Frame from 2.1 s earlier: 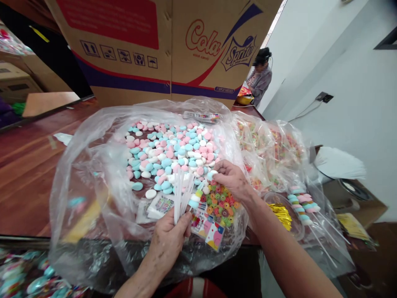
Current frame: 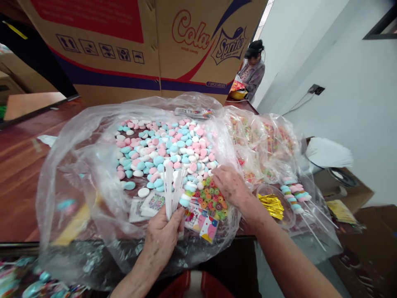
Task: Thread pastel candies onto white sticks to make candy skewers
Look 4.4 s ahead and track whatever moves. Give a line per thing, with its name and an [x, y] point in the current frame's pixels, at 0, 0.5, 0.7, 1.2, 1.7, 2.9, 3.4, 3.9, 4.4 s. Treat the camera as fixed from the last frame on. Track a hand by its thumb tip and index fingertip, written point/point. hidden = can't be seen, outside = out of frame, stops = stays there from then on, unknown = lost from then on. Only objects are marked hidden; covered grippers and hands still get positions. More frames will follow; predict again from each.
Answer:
yellow-green gummy ring: hidden hidden hidden [204, 175] [202, 178] [194, 183] stops
right hand: [214, 177]/[210, 178] [209, 182]/[206, 185] [208, 185]/[203, 188] [208, 179]/[203, 177] [205, 181]/[202, 176] [222, 167]/[216, 166] [203, 164]/[198, 161] [194, 170]/[189, 167] [201, 171]/[199, 167]

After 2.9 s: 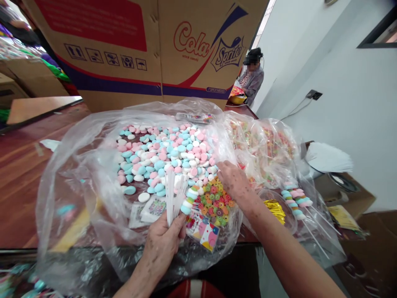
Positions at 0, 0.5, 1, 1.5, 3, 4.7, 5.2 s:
candy skewer with pink top: [188, 204] [187, 203] [187, 203] [188, 202] [187, 203] [253, 209] [299, 195]
blue and white candy pair: [192, 194] [191, 193] [192, 192] [193, 193] hidden [237, 196] hidden
yellow-green gummy ring: [195, 188] [194, 187] [194, 187] [195, 187] hidden [238, 188] hidden
pink candy: hidden hidden hidden [201, 175] [195, 184] [253, 183] [298, 185]
right hand: [223, 172]/[217, 171] [204, 169]/[198, 166] [195, 175]/[190, 171] [202, 176]/[200, 171] [200, 189]/[189, 180] [239, 187]/[232, 175] [299, 185]/[293, 188]

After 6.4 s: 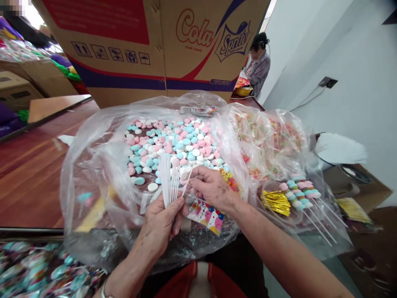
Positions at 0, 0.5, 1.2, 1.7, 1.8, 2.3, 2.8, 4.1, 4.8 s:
bundle of white sticks: [169, 184] [166, 186] [172, 187] [168, 189] [167, 189] [175, 187] [181, 188] [179, 190] hidden
candy skewer with white top: [185, 187] [182, 188] [188, 188] [185, 190] [183, 190] [190, 192] [193, 194] [191, 194] hidden
left hand: [184, 195]/[182, 205] [182, 195]/[179, 200] [188, 199]/[186, 200] [187, 200]/[187, 209] [186, 199]/[185, 208] [188, 201]/[185, 212] [189, 203]/[189, 212] [187, 203]/[186, 214] unknown
right hand: [192, 181]/[188, 180] [189, 188]/[185, 186] [187, 183]/[183, 183] [200, 178]/[195, 178] [197, 179]/[191, 177] [207, 172]/[203, 170] [208, 173]/[202, 170] [206, 176]/[196, 166] [201, 184]/[192, 178]

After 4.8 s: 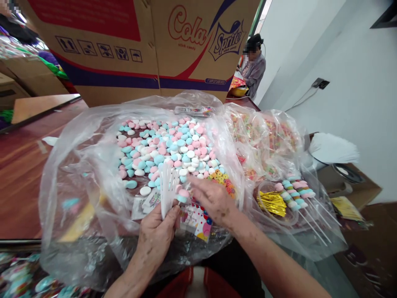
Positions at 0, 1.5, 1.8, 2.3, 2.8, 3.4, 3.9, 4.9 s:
bundle of white sticks: hidden [175, 193] [176, 193] [176, 193] [163, 194] [165, 194] [166, 192] [174, 191]
candy skewer with white top: hidden [188, 198] [189, 198] [188, 199] [180, 194] [182, 194] [183, 194] [187, 195]
pink and blue candy pair: hidden [188, 198] [189, 198] [187, 200] [179, 195] [181, 195] [182, 195] [187, 196]
orange gummy ring: hidden [200, 177] [201, 176] [190, 193] [183, 186] [185, 187] [186, 186] [190, 189]
right hand: [196, 188]/[187, 181] [201, 178]/[202, 177] [201, 180]/[203, 176] [197, 195]/[186, 194] [196, 180]/[192, 180] [203, 184]/[196, 182] [200, 186]/[194, 182] [198, 174]/[192, 168]

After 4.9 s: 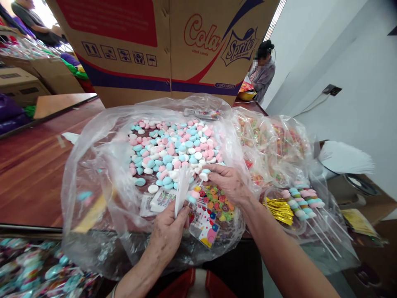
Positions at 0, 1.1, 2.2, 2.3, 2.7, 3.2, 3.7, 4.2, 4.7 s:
bundle of white sticks: [182, 190] hidden [176, 190] [176, 192] [184, 195] [184, 194] [177, 195] [173, 193] [175, 194]
orange gummy ring: [197, 190] hidden [192, 191] [193, 192] [199, 197] [198, 196] [194, 197] [191, 193] [192, 194]
blue and white candy pair: [205, 175] hidden [195, 186] [195, 186] [202, 191] [202, 190] [196, 193] [193, 188] [194, 187]
green gummy ring: hidden hidden hidden hidden [213, 178] [207, 183] [200, 187] [197, 181] [198, 181]
right hand: [207, 175]/[200, 168] [211, 183]/[202, 173] [225, 193]/[220, 194] [226, 194]/[219, 194] [214, 181]/[213, 175] [212, 186]/[207, 183] [206, 188]/[197, 187] [208, 166]/[205, 164] [203, 168]/[199, 165]

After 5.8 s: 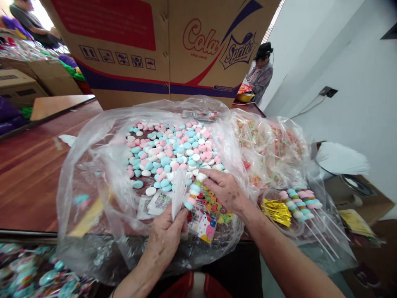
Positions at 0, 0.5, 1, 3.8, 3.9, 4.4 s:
bundle of white sticks: [178, 195] [176, 195] [174, 196] [190, 184] [188, 182] [188, 197]
candy skewer with white top: [192, 199] [191, 199] [189, 203] [307, 200] [306, 200] [303, 207]
single white stick: hidden hidden hidden [201, 184] [198, 184] [206, 195]
white candy: [202, 177] [198, 182] [194, 190] hidden hidden hidden
right hand: [204, 180]/[196, 171] [205, 187]/[193, 175] [199, 195]/[187, 184] [298, 199]/[297, 202] [299, 196]/[299, 198] [202, 199]/[200, 202]

